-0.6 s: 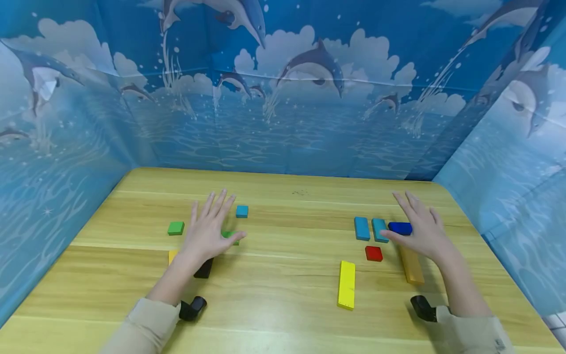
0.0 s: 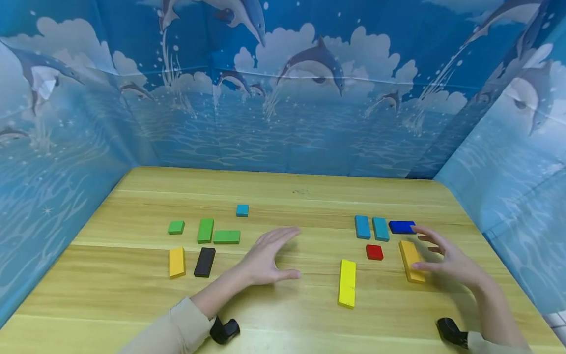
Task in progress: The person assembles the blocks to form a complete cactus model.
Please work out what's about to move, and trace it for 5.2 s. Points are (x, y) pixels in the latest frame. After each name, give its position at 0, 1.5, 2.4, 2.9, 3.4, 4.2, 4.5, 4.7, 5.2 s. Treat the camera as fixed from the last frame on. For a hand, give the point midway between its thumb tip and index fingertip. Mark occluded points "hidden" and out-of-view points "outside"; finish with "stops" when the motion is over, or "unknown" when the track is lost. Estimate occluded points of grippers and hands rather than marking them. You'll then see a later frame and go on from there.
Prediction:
long yellow block: (347, 283) (347, 283) (320, 292) (306, 303) (306, 309) stops
long orange block: (412, 262) (411, 260) (410, 261) (410, 260) (409, 260) (359, 244) (327, 245) (317, 248) (311, 253)
left hand: (309, 252) (357, 283) (328, 292) (315, 303) (315, 308) (315, 311) stops
right hand: (420, 245) (422, 260) (421, 260) unknown

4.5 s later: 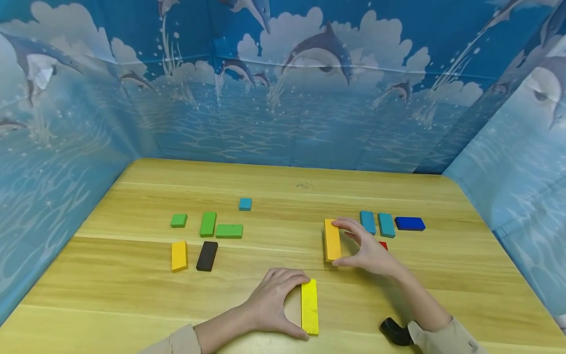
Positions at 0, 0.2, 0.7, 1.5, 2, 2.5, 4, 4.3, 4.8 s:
long orange block: (332, 241) (321, 243) (315, 248) (313, 249) (311, 252) (309, 256) stops
left hand: (319, 308) (319, 308) (318, 310) (320, 299) (320, 298) (320, 297) (320, 293) (318, 288) unknown
right hand: (341, 243) (330, 246) (322, 251) (323, 245) (320, 249) (317, 254) (318, 254) (318, 253) (352, 232)

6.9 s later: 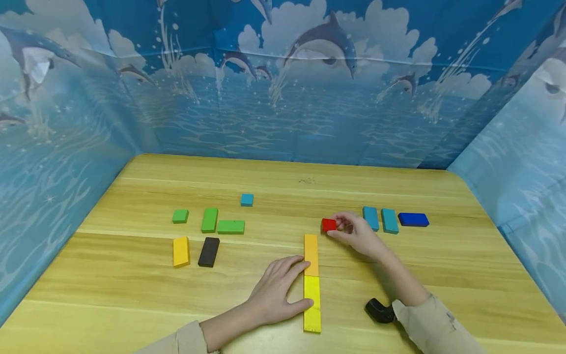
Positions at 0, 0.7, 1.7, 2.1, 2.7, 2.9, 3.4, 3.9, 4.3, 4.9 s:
small red block: (329, 225) (312, 225) stops
right hand: (339, 227) (321, 225) (322, 226) (322, 227) (322, 225) (334, 217) (405, 202) (436, 212) (430, 218) (431, 220)

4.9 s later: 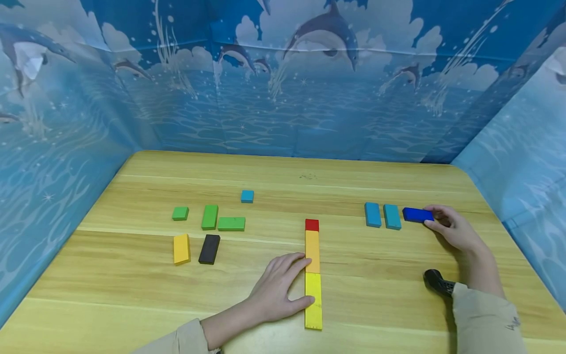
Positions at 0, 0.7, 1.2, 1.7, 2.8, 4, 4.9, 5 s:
dark blue block: (418, 215) (395, 211) (355, 230) (338, 242) (333, 248) stops
right hand: (435, 215) (412, 214) (371, 230) (354, 242) (348, 249) (404, 214) stops

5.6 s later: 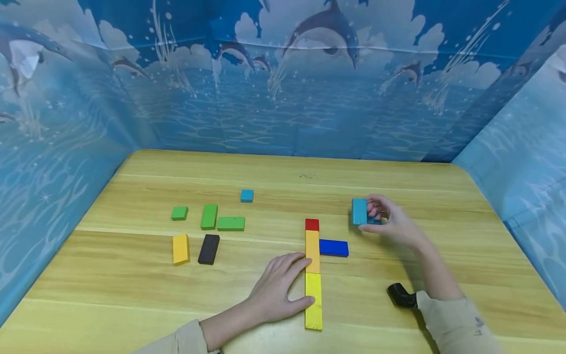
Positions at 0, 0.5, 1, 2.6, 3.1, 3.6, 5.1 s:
light blue rectangular block: (359, 211) (342, 219) (341, 222) (342, 228) stops
light blue rectangular block: (374, 216) (374, 216) (374, 216) (374, 216) (374, 216) (374, 216) (365, 209)
right hand: (370, 212) (352, 220) (350, 223) (353, 225) (353, 226) (356, 221) (377, 208)

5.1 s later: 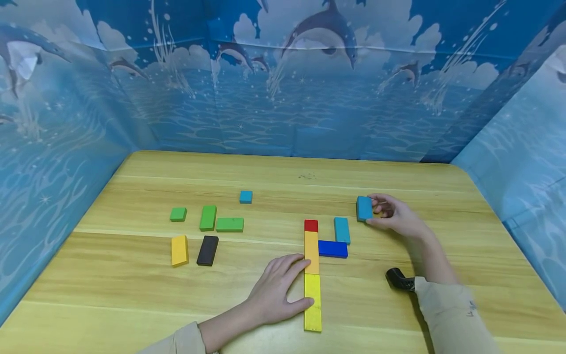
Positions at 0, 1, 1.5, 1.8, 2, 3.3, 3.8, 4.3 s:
light blue rectangular block: (364, 208) (340, 202) stops
right hand: (377, 208) (352, 199) (353, 200) (353, 201) (353, 202) (352, 216) stops

